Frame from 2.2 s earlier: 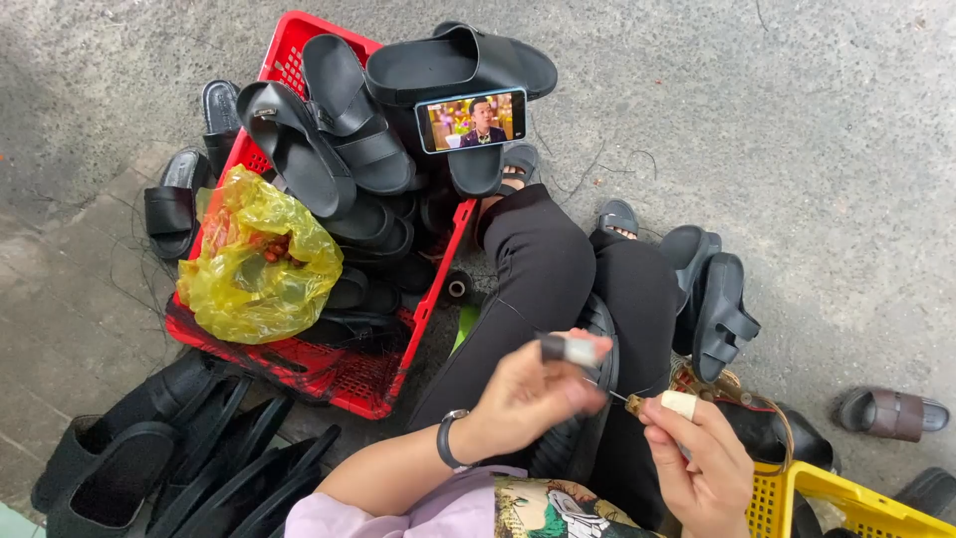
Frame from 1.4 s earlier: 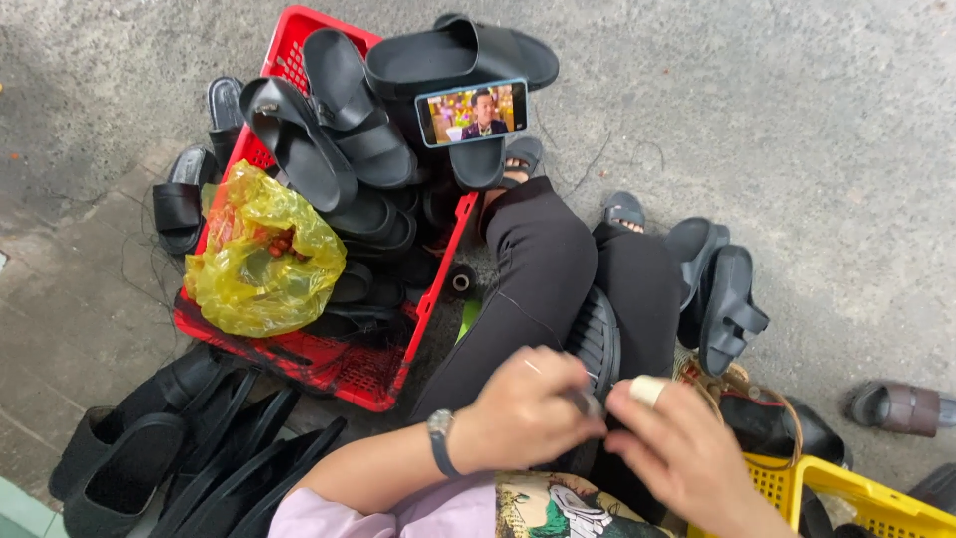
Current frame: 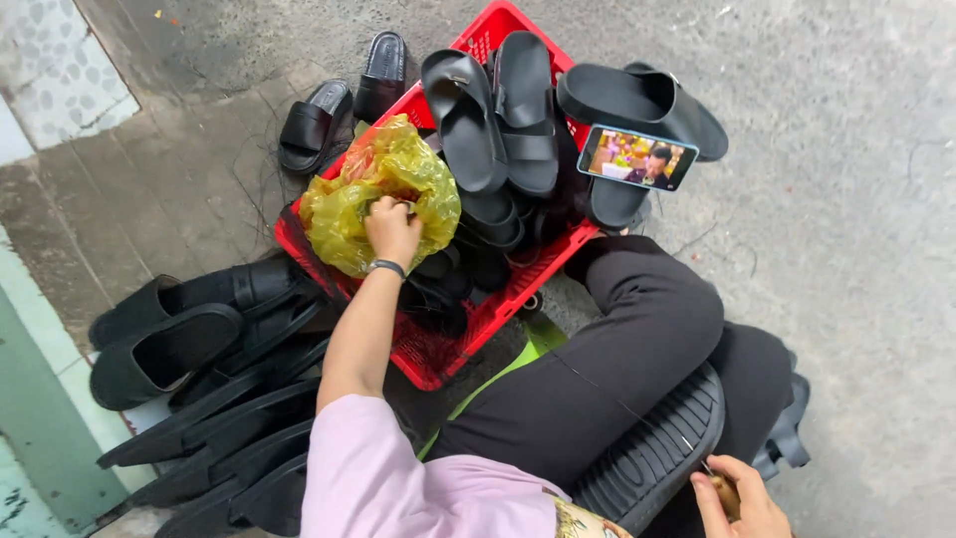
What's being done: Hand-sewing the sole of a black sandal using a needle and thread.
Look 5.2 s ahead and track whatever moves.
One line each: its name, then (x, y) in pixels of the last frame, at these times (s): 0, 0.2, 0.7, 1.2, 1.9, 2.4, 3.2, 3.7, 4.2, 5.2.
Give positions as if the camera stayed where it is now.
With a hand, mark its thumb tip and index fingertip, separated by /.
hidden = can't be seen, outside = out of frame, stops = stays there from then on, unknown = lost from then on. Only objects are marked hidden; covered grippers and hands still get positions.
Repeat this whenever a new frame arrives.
black sandal with ridged sole: (657, 451) (657, 451) (657, 451) (657, 451) (657, 451) (657, 451) (657, 451) (657, 451) (678, 443) (804, 434)
wooden-handled sewing awl: (721, 489) (724, 490) (723, 491) (719, 496) (712, 471) (728, 494) (756, 535) (729, 491) (752, 487) (765, 524)
black sewing thread: (605, 392) (605, 392) (605, 392) (616, 414) (632, 447) (635, 460) (640, 483) (634, 394) (568, 366) (577, 394)
left hand: (416, 219)/(410, 212) (425, 228)/(415, 225) (467, 238)/(488, 231) outside (687, 452)/(697, 451) (716, 465)/(755, 473) (729, 459)/(719, 476) (759, 290)/(744, 314) (691, 461)/(701, 415) (723, 464)/(741, 464)
right hand: (698, 476)/(711, 462) (698, 473)/(711, 462) (696, 479)/(709, 464) (697, 489)/(705, 469) (702, 481)/(720, 465) outside/(734, 518) (732, 514)/(725, 498) (713, 478)/(711, 462) (735, 488)/(722, 449) outside/(731, 504)

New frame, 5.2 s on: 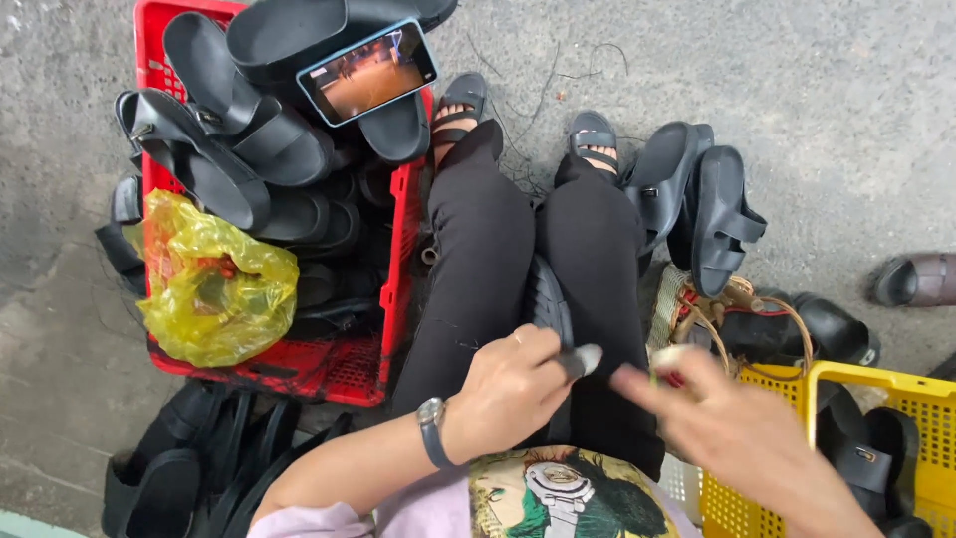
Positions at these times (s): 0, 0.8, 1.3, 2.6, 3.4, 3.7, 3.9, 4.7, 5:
black sandal with ridged sole: (550, 321) (550, 321) (550, 321) (550, 321) (550, 321) (544, 360) (544, 428) (557, 358) (559, 346)
wooden-handled sewing awl: (665, 377) (643, 401) (613, 353) (614, 353) (644, 384) (733, 393) (821, 434) (630, 419) (629, 392)
black sewing thread: (471, 344) (589, 375) (531, 307) (554, 340) (466, 336) (616, 359) (624, 362) hidden hidden
left hand: (572, 366)/(586, 356) (553, 354)/(580, 363) (478, 201)/(444, 222) (546, 356)/(545, 338) (593, 400)/(576, 415) (599, 377)/(567, 297) (559, 359)/(599, 309) (573, 392)/(592, 357) (560, 367)/(586, 316)
right hand: (671, 421)/(624, 379) (619, 398)/(596, 386) (607, 365)/(590, 335) (621, 372)/(579, 339) (615, 389)/(609, 348) (758, 377)/(775, 393) (879, 393)/(871, 362) (593, 417)/(587, 384) (603, 388)/(592, 345)

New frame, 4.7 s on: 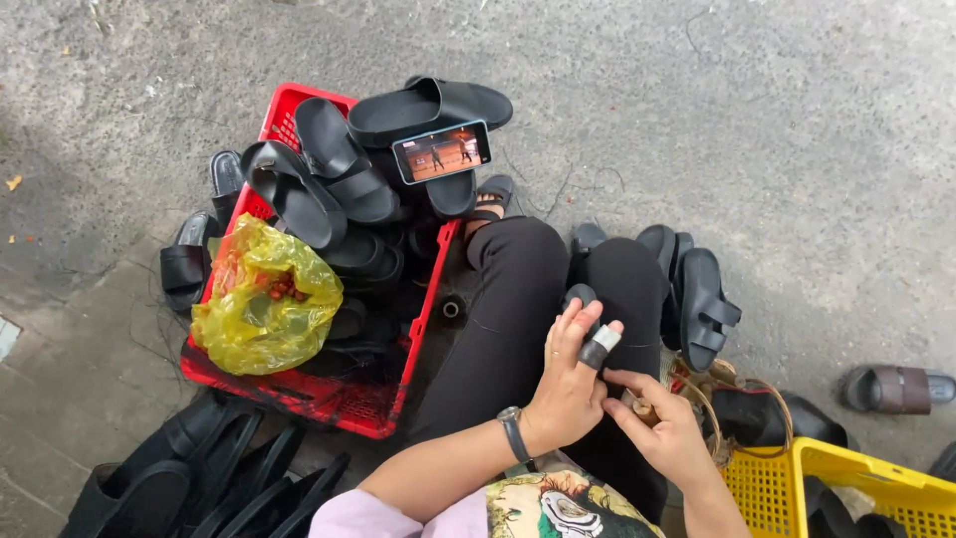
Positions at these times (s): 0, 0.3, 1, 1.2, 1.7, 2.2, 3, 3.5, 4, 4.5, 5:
wooden-handled sewing awl: (641, 407) (641, 378) (611, 391) (602, 392) (627, 408) (617, 368) (593, 348) (607, 366) (631, 387) (637, 387) (633, 380)
black sewing thread: hidden hidden hidden hidden (605, 352) (546, 322) (501, 298) (575, 348) (601, 383) (590, 378) (599, 306)
left hand: (595, 372)/(616, 327) (586, 351)/(611, 299) (564, 381)/(552, 387) (549, 356)/(564, 378) (570, 297)/(571, 343) (534, 282)/(517, 265) (589, 354)/(562, 324) (560, 358)/(561, 343) (582, 365)/(568, 380) (574, 385)/(548, 333) (593, 224)/(588, 254)
right hand: (609, 405)/(604, 378) (619, 377)/(611, 339) (584, 384)/(587, 371) (572, 390)/(586, 355) (608, 399)/(591, 390) (616, 381)/(591, 352) (602, 366)/(593, 342) (590, 370)/(597, 347) (640, 397)/(616, 381) (609, 400)/(614, 338) (605, 367)/(595, 356)

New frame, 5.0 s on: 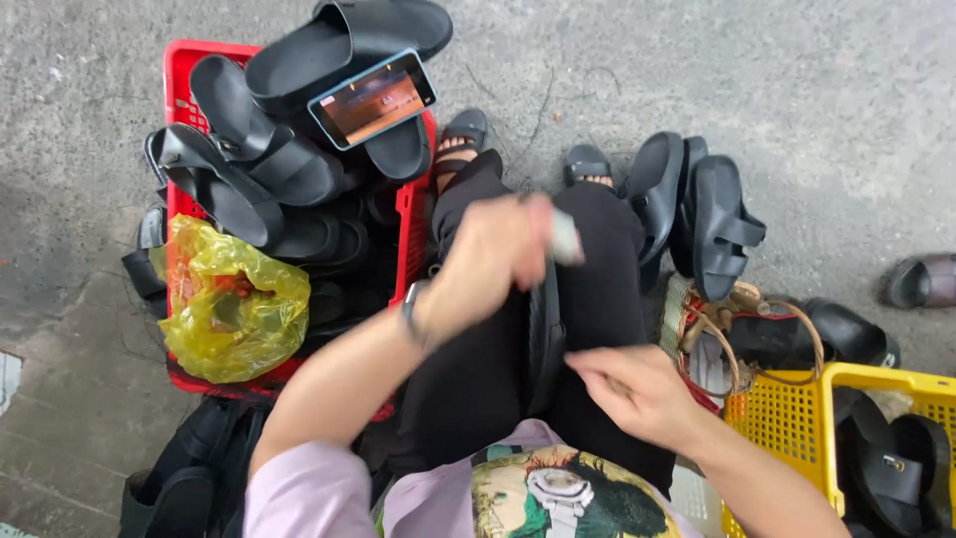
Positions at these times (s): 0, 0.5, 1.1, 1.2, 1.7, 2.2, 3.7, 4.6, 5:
wooden-handled sewing awl: (615, 387) (615, 360) (575, 334) (579, 339) (571, 351) (594, 357) (679, 370) (609, 364) (612, 366)
black sewing thread: (559, 321) (553, 340) (449, 295) (454, 295) (539, 351) (532, 341) (603, 376) (554, 339) (557, 336)
left hand: (540, 213)/(541, 251) (498, 305)/(482, 297) (560, 357)/(525, 326) (556, 357)/(516, 325) (518, 356)/(527, 347) (528, 314)/(525, 294) (544, 384)/(502, 375) (548, 371)/(511, 354) (548, 368)/(512, 350)
right hand: (583, 372)/(570, 362) (606, 366)/(562, 344) (586, 348)/(565, 330) (590, 352)/(576, 337) (581, 359)/(569, 339) (594, 369)/(569, 348) (690, 390)/(674, 351) (607, 375)/(562, 349) (613, 376)/(569, 347)

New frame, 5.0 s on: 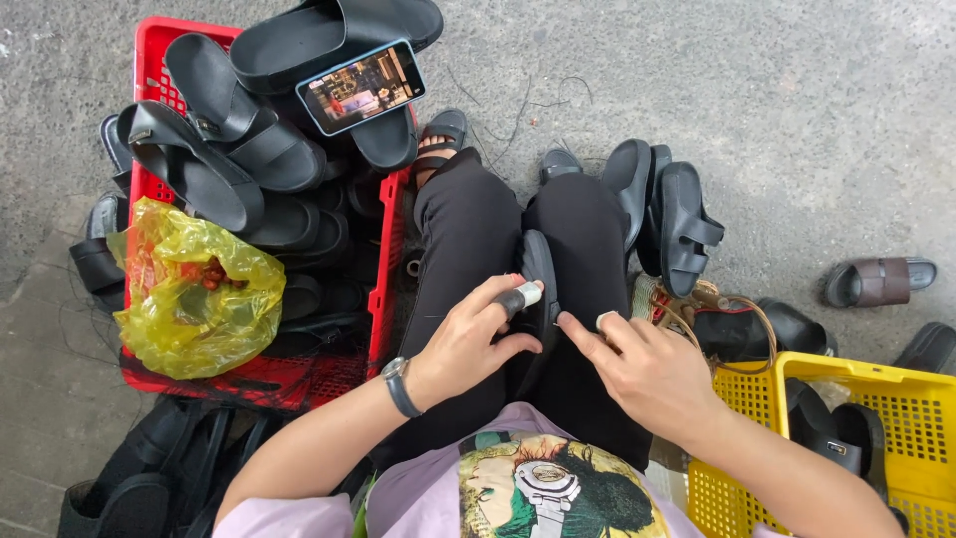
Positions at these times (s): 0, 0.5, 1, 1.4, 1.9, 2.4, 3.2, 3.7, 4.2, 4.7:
wooden-handled sewing awl: (603, 336) (570, 328) (584, 342) (595, 354) (610, 369) (609, 338) (609, 319) (562, 315) (607, 322) (600, 371)
black sewing thread: (551, 309) (532, 331) (595, 332) (575, 353) (564, 347) (527, 264) (442, 271) (527, 302) (531, 314) (462, 325)
left hand: (544, 340)/(508, 324) (547, 387)/(529, 364) (555, 347)/(531, 342) (525, 361)/(509, 381) (522, 317)/(543, 331) (499, 134)/(524, 185) (544, 331)/(511, 310) (544, 322)/(500, 308) (531, 323)/(526, 304) (545, 372)/(521, 381)
right hand: (603, 348)/(563, 319) (568, 341)/(563, 316) (670, 352)/(622, 315) (628, 397)/(634, 371) (586, 361)/(571, 358) (584, 333)/(565, 321) (599, 329)/(556, 307) (572, 326)/(554, 304) (594, 329)/(566, 304) (607, 375)/(588, 374)

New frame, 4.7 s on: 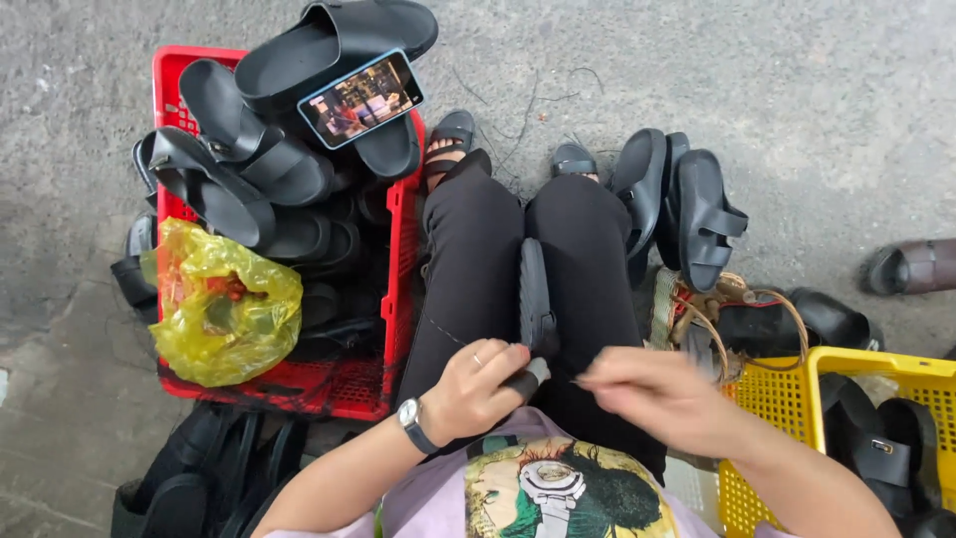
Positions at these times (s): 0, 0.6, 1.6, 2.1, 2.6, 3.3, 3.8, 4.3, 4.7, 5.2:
wooden-handled sewing awl: (592, 383) (604, 363) (574, 313) (558, 318) (654, 333) (639, 330) (600, 327) (612, 317) (608, 330) (614, 334)
black sewing thread: (456, 336) (559, 347) (431, 273) (522, 318) (445, 321) (446, 311) (564, 342) (547, 256) (502, 301) (442, 286)
left hand: (539, 382)/(517, 391) (509, 324)/(538, 339) (539, 330)/(509, 310) (512, 342)/(518, 332) (543, 328)/(525, 347) (578, 389)/(529, 394) (547, 346)/(501, 334) (533, 133)/(566, 164) (455, 265)/(485, 226) (543, 347)/(529, 291)
right hand: (599, 386)/(579, 386) (578, 365)/(569, 365) (590, 321)/(556, 308) (569, 329)/(555, 304) (661, 370)/(603, 342) (602, 333)/(594, 288) (579, 348)/(559, 274) (577, 313)/(563, 313) (599, 337)/(564, 315) (604, 346)/(563, 318)

